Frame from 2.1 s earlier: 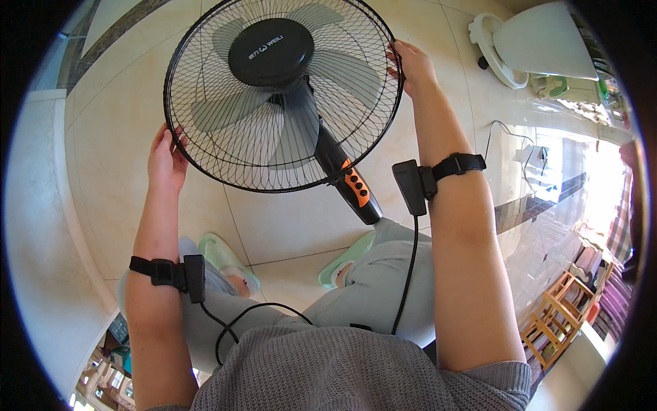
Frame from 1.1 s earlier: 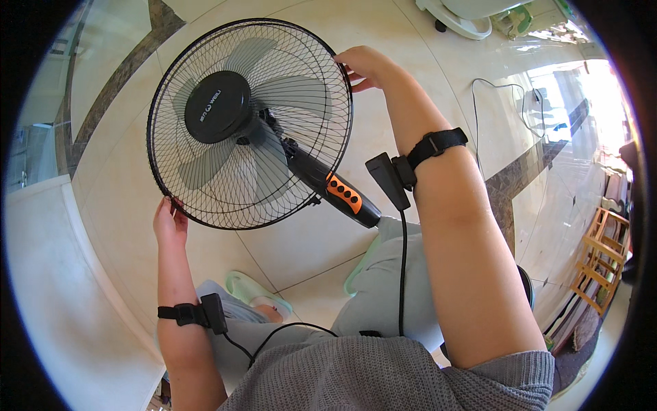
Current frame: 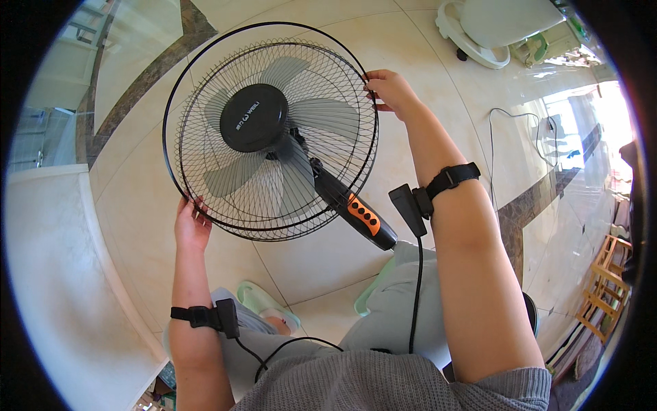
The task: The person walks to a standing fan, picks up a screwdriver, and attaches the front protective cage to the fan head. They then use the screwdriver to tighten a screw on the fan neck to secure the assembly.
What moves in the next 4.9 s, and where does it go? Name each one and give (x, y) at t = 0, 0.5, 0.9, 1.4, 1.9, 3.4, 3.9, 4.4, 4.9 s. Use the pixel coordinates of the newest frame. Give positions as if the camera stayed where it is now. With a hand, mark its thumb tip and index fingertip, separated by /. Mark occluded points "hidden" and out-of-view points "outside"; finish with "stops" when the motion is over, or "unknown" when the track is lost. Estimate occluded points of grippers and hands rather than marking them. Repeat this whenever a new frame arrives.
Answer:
black cage retaining ring: (270, 125) (267, 126) (266, 127) (269, 130) (273, 138) (276, 145) stops
right hand: (366, 85)/(362, 80) (367, 82)/(363, 79) (368, 82)/(363, 80) (367, 80)/(364, 77) (367, 77)/(365, 77) (376, 97)/(373, 106) (377, 97)/(378, 107) (377, 95)/(378, 103) (380, 93)/(380, 103)

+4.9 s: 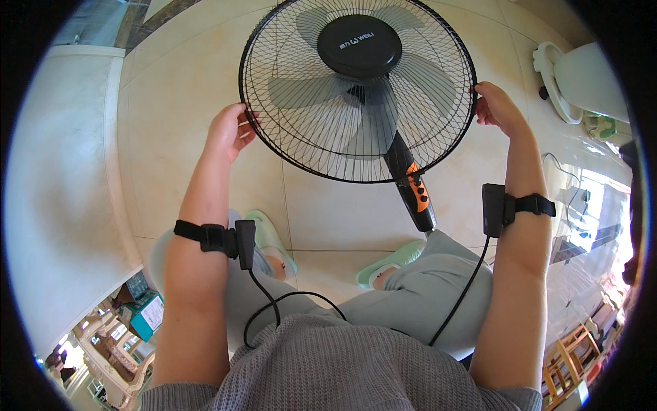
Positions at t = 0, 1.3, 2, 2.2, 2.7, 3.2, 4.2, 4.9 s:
wire front fan cage with black hub: (359, 48) (373, 45) (380, 43) (381, 44) (378, 46) (374, 46) (376, 47) (371, 53)
left hand: (240, 101)/(250, 105) (255, 105)/(262, 100) (258, 102)/(262, 98) (258, 105)/(265, 99) (250, 112)/(260, 102) (252, 114)/(259, 104) (252, 115)/(258, 109) (234, 58)/(240, 57)
right hand: (477, 87)/(471, 96) (481, 88)/(474, 91) (485, 87)/(477, 87) (485, 86)/(475, 86) (485, 84)/(478, 83) (485, 78)/(476, 79) (485, 73)/(475, 78) (481, 72)/(471, 79)

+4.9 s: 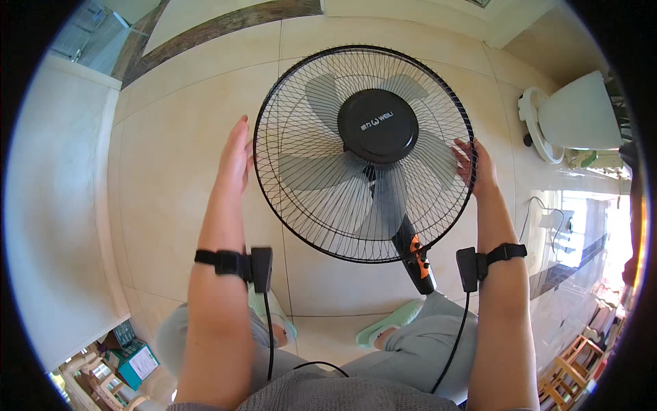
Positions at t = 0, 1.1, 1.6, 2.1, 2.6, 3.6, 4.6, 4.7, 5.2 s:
black cage retaining ring: (364, 153) (369, 160) (371, 172) stops
wire front fan cage with black hub: (378, 126) (357, 117) (358, 146) (367, 163) (374, 173) (372, 170) (361, 174) (362, 174) (368, 169)
left hand: (242, 123)/(245, 119) (248, 113)/(263, 110) (243, 85)/(229, 84) (312, 72)/(316, 84) (340, 78)/(342, 88) (342, 77)/(344, 88) (374, 73)/(371, 82) (366, 66)/(365, 76) (320, 74)/(324, 86)
right hand: (475, 139)/(466, 146) (470, 135)/(458, 131) (454, 157)/(446, 153) (466, 164)/(455, 161) (469, 168)/(458, 165) (467, 153)/(456, 161) stops

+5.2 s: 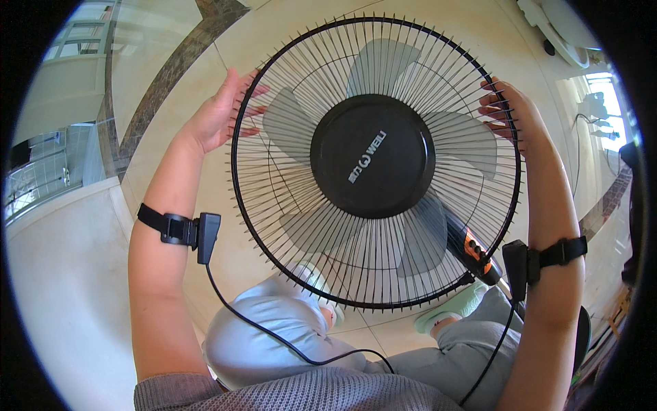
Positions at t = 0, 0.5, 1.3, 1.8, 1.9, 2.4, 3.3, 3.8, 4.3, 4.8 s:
black cage retaining ring: (376, 161) (380, 159) (377, 162) (376, 145) (374, 143) (383, 139) (386, 140) (388, 142) (421, 170) (421, 170)
wire front fan cage with black hub: (373, 156) (350, 161) (353, 156) (295, 129) (291, 127) (319, 122) (318, 125) (298, 126) (352, 104) (352, 104)
dark-handled screwdriver: hidden hidden hidden (491, 296) (491, 296) (491, 296) (491, 296) (491, 296) (491, 296) (476, 313)
left hand: (239, 70)/(264, 76) (228, 96)/(243, 95) (238, 98)/(248, 97) (203, 102)/(222, 109) (200, 103)/(222, 113) (203, 107)/(237, 110) (204, 108)/(236, 107) (201, 109)/(234, 109) (232, 35)/(238, 21) (475, 240)/(490, 219)
right hand: (494, 77)/(483, 87) (523, 129)/(496, 140) (544, 147)/(530, 148) (503, 198)/(503, 153) (501, 197)/(503, 150) (503, 171)/(499, 135) (506, 166)/(500, 136) (518, 161)/(506, 135) (498, 343)/(497, 332) (467, 329)/(473, 319)

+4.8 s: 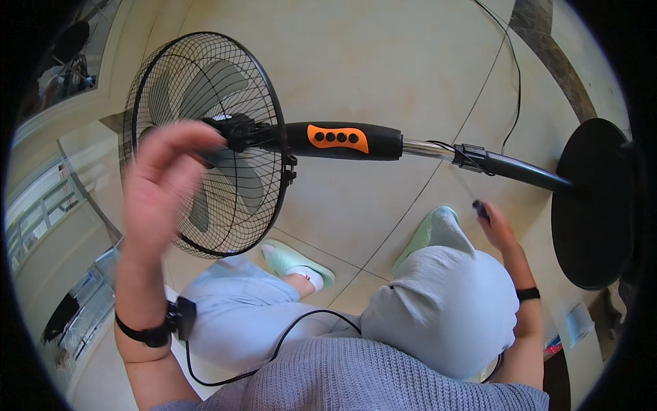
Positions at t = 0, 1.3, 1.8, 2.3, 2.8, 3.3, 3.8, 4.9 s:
wire front fan cage with black hub: (150, 134) (150, 134) (150, 134) (143, 173) stops
dark-handled screwdriver: (472, 198) (403, 63) (378, 72) (347, 84) (341, 89) (342, 87) (343, 91) (336, 71)
left hand: (198, 176)/(209, 144) (240, 247)/(266, 213) (259, 198)/(302, 169) (272, 191)/(290, 172) (271, 188)/(289, 170) stops
right hand: (481, 221)/(481, 206) (477, 69)/(465, 40) (405, 2)/(398, 20) (368, 8)/(367, 28) (361, 12)/(364, 35) (363, 14)/(367, 38) (365, 18)/(365, 40) outside/(346, 15)

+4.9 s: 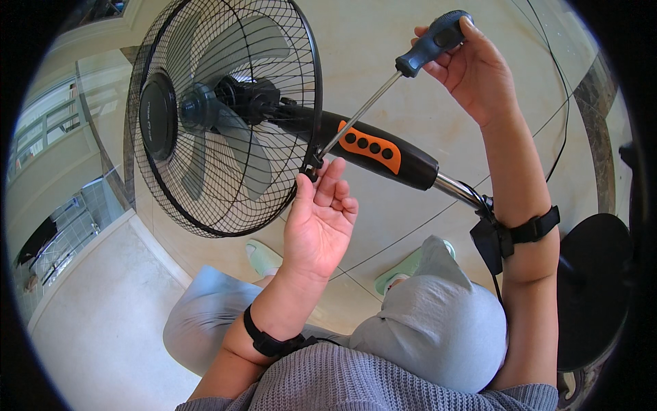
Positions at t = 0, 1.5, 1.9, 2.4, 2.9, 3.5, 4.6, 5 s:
black cage retaining ring: (228, 108) (221, 120) stops
dark-handled screwdriver: (396, 76) (396, 63) (384, 67) (387, 66) (382, 65) stops
left hand: (297, 175)/(319, 167) (305, 171)/(329, 161) (303, 170)/(328, 158) (303, 169)/(327, 158) (304, 168)/(327, 159) (305, 169)/(328, 157) (304, 168)/(329, 156) (299, 176)/(331, 152)
right hand: (467, 23)/(433, 27) outside outside outside outside outside outside outside

